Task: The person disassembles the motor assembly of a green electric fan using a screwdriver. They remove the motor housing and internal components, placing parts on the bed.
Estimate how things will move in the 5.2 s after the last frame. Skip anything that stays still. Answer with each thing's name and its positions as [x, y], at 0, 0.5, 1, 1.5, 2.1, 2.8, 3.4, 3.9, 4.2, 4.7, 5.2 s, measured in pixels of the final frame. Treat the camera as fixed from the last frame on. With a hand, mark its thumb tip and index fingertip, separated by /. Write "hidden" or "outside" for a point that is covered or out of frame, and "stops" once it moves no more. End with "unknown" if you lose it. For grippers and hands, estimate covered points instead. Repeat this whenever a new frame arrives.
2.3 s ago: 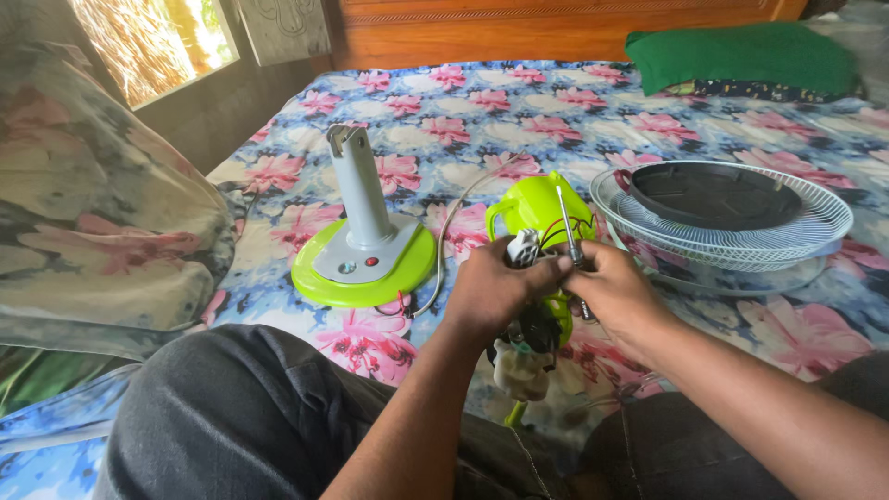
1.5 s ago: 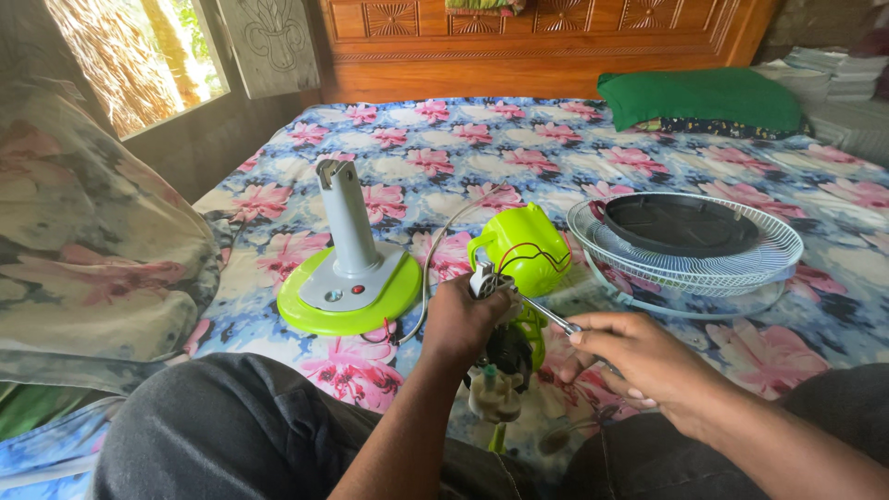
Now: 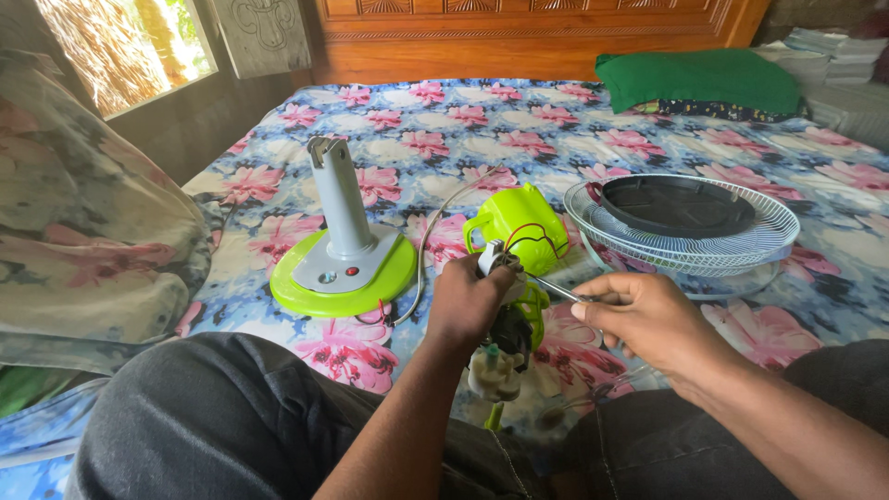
clear-handled screwdriver: [583, 301] [586, 306] [587, 310] [585, 313] [593, 312] [608, 320] [619, 328] [615, 334] [601, 312] [617, 334] [610, 340]
black fan motor on green plate: [506, 331] [508, 333] [510, 334] [506, 332] [509, 333] [511, 335] [512, 337] [512, 340] [513, 339] [515, 338] [522, 342]
light grey fan neck bracket: [500, 264] [501, 264] [505, 266] [507, 274] [517, 276] [523, 276] [528, 278] [536, 278] [534, 276] stops
left hand: [509, 270]/[501, 274] [510, 271]/[504, 277] [515, 275]/[509, 278] [477, 249]/[497, 264] [495, 259]/[513, 280] [498, 261]/[514, 285] [507, 263]/[522, 286] [519, 272]/[527, 278] [524, 273]/[534, 275] [527, 284]/[533, 275] [544, 293]/[513, 249]
right hand: [577, 316]/[574, 309] [572, 311]/[560, 312] [563, 318]/[548, 284] [566, 313]/[555, 304] [576, 322]/[571, 308] [576, 303]/[581, 308] [571, 291]/[558, 305] [567, 294]/[567, 306] [569, 299]/[576, 307] [570, 304]/[569, 317] [600, 306]/[584, 305]

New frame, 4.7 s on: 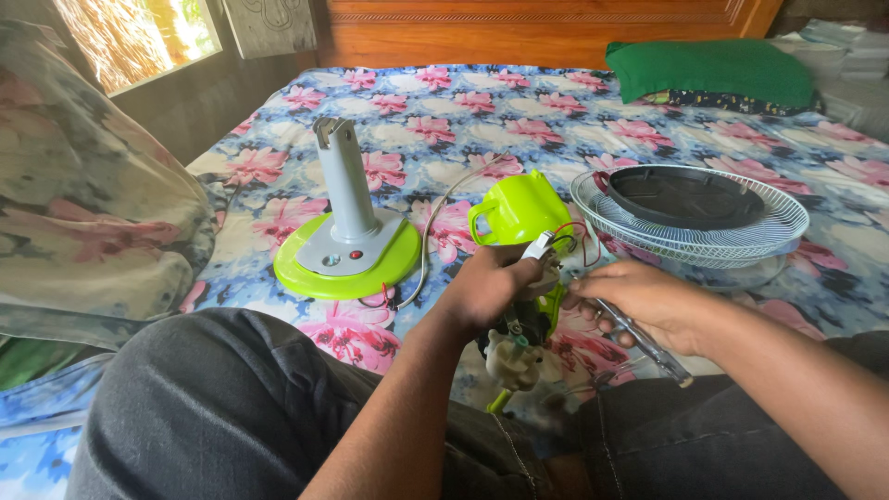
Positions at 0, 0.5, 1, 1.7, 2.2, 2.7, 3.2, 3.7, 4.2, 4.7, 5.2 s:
clear-handled screwdriver: [624, 322] [615, 328] [622, 325] [610, 292] [621, 302] [633, 303] [639, 310] [650, 324] [654, 331] [635, 323] [642, 322]
black fan motor on green plate: [521, 322] [528, 326] [516, 306] [536, 311] [534, 308] [539, 309] [542, 311] [545, 314] stops
light grey fan neck bracket: [542, 260] [541, 256] [520, 248] [572, 256] [579, 262] [595, 273] [607, 281] [609, 290] [614, 295] [615, 296] [617, 302]
left hand: [535, 268]/[542, 260] [552, 278]/[522, 233] [531, 336]/[484, 296] [543, 329]/[517, 306] [547, 318]/[522, 309] [554, 328]/[532, 314] [556, 330]/[536, 315] [561, 336]/[540, 318] [564, 330]/[543, 318] [569, 334]/[545, 321] [572, 335]/[550, 320]
right hand: [578, 291]/[575, 304] [607, 294]/[590, 293] [624, 310]/[601, 295] [607, 286]/[599, 287] [611, 292]/[603, 301] [623, 297]/[614, 311] [619, 302]/[597, 335] [623, 294]/[609, 344] [625, 320]/[624, 337] [633, 337]/[616, 330] [652, 333]/[654, 326]

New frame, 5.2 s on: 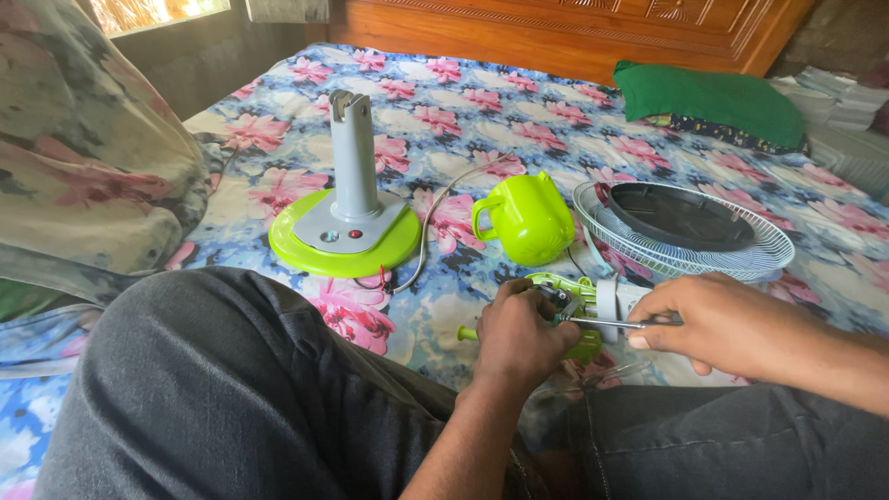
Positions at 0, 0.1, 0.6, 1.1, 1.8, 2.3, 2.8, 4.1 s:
clear-handled screwdriver: [639, 326] [634, 331] [654, 334] [641, 337] [641, 330] [641, 327] [642, 313] [610, 311]
light grey fan neck bracket: [620, 304] [620, 306] [625, 308] [627, 312] [627, 310] [625, 312] [612, 307] [592, 287]
right hand: [649, 337]/[650, 331] [635, 340]/[640, 335] [646, 330]/[630, 337] [647, 345]/[644, 353] [645, 344]/[653, 345] [654, 330]/[664, 340] [633, 327]/[647, 313] [595, 322]/[606, 296]

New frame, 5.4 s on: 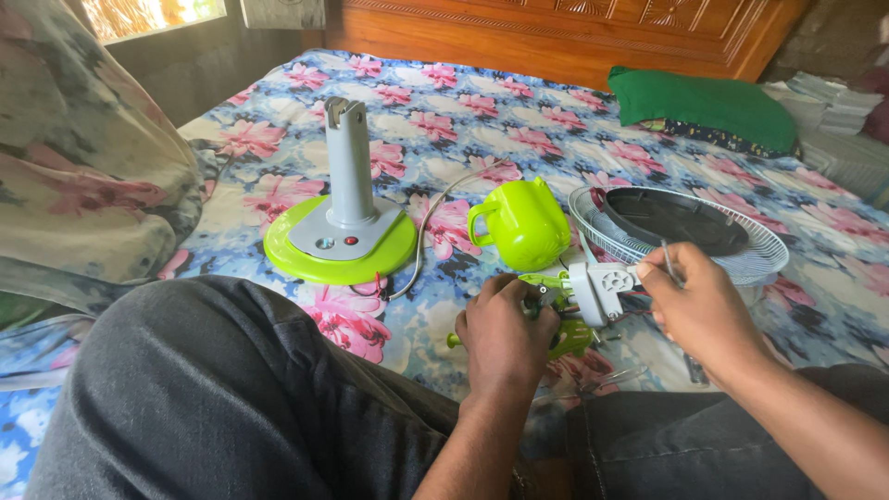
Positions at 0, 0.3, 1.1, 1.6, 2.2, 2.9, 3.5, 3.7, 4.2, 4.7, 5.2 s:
clear-handled screwdriver: [681, 306] [677, 313] [673, 299] [656, 311] [638, 298] [615, 313] [599, 309] [599, 309] [613, 322] [625, 313] [608, 273]
black fan motor on green plate: [542, 308] [549, 313] [549, 324] [545, 376] stops
light grey fan neck bracket: [601, 289] [600, 291] [594, 304] [625, 400] stops
left hand: [547, 313]/[534, 291] [544, 311]/[535, 301] [526, 278]/[518, 278] [576, 281]/[571, 289] [570, 302]/[563, 298] [550, 279]/[549, 269] [537, 266]/[532, 267] [544, 265]/[531, 267] [550, 288]/[539, 286] [555, 283]/[548, 284] [516, 277]/[505, 260]
right hand: [640, 269]/[643, 273] [636, 269]/[640, 269] [631, 284]/[636, 287] [596, 283]/[595, 282] [584, 285]/[582, 281] [567, 281]/[571, 277] [560, 268]/[556, 265] [558, 270]/[552, 266] [560, 292]/[550, 293] [560, 287]/[560, 288] [563, 276]/[569, 279]

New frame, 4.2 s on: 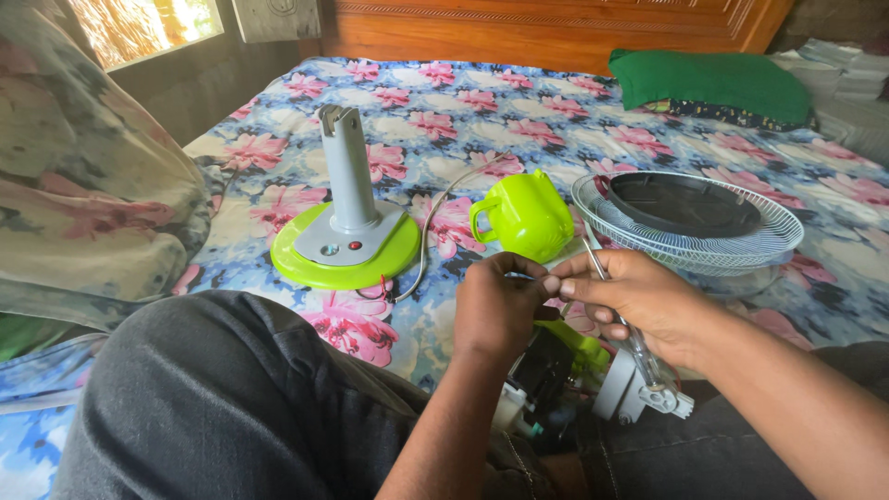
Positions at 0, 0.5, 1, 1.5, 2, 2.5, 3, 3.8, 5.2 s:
clear-handled screwdriver: [621, 314] [633, 305] [616, 264] [617, 276] [553, 233] [657, 251] [677, 316] [648, 291] [689, 293]
black fan motor on green plate: [547, 372] [547, 372] [547, 372] [547, 372] [534, 351] [542, 360] [507, 291] [488, 282] [468, 285]
green motor housing with handle: [526, 217] [526, 217] [526, 217] [526, 217] [501, 195] [510, 173] stops
light grey fan neck bracket: [636, 389] [636, 389] [636, 389] [636, 389] [633, 381] [631, 379] [564, 254] [578, 258] [627, 246]
left hand: [555, 284]/[543, 281] [560, 278]/[553, 279] [519, 274]/[509, 257] [505, 277]/[482, 276] [548, 290]/[487, 311] [548, 302]/[498, 313] [471, 242]/[478, 275] [460, 231]/[438, 269] [440, 244]/[410, 273]
right hand: [565, 287]/[555, 288] [565, 282]/[565, 283] [570, 270]/[576, 272] [579, 252]/[583, 256] [523, 177]/[529, 200] [607, 216]/[599, 233] [619, 251]/[599, 263] [586, 247]/[593, 266] [647, 251]/[646, 247]

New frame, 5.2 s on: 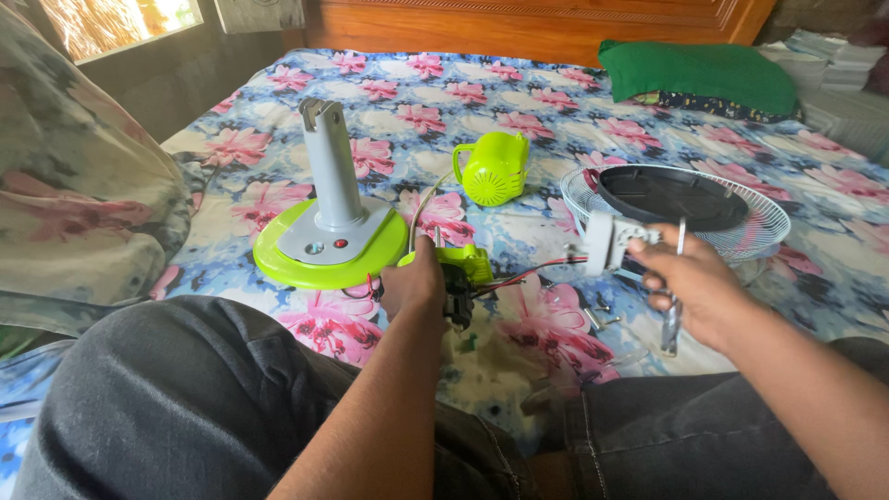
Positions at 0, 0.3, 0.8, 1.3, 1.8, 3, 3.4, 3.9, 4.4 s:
clear-handled screwdriver: [675, 289] [769, 282] [871, 295] [702, 284] [591, 273] [578, 325] [585, 336] [583, 326] [624, 265]
black fan motor on green plate: [453, 286] [447, 287] [442, 287] [445, 293] [451, 290] [433, 275] [450, 241] [455, 225] [473, 239]
light grey fan neck bracket: [613, 243] [716, 215] [868, 217] [644, 236] [540, 232] [550, 244] stops
left hand: [426, 243]/[398, 273] [414, 244]/[385, 279] [411, 249]/[374, 287] [425, 248]/[376, 294] [414, 235]/[382, 291] [446, 268]/[399, 298] [427, 218]/[466, 221] [406, 209]/[464, 221] [472, 208]/[454, 251]
right hand: [633, 247]/[632, 243] [744, 221]/[749, 224] [864, 233]/[852, 242] [668, 241]/[667, 249] [571, 239]/[573, 242] [564, 304]/[555, 298] [558, 308]/[549, 308] [559, 301]/[546, 303] [605, 225]/[597, 232]

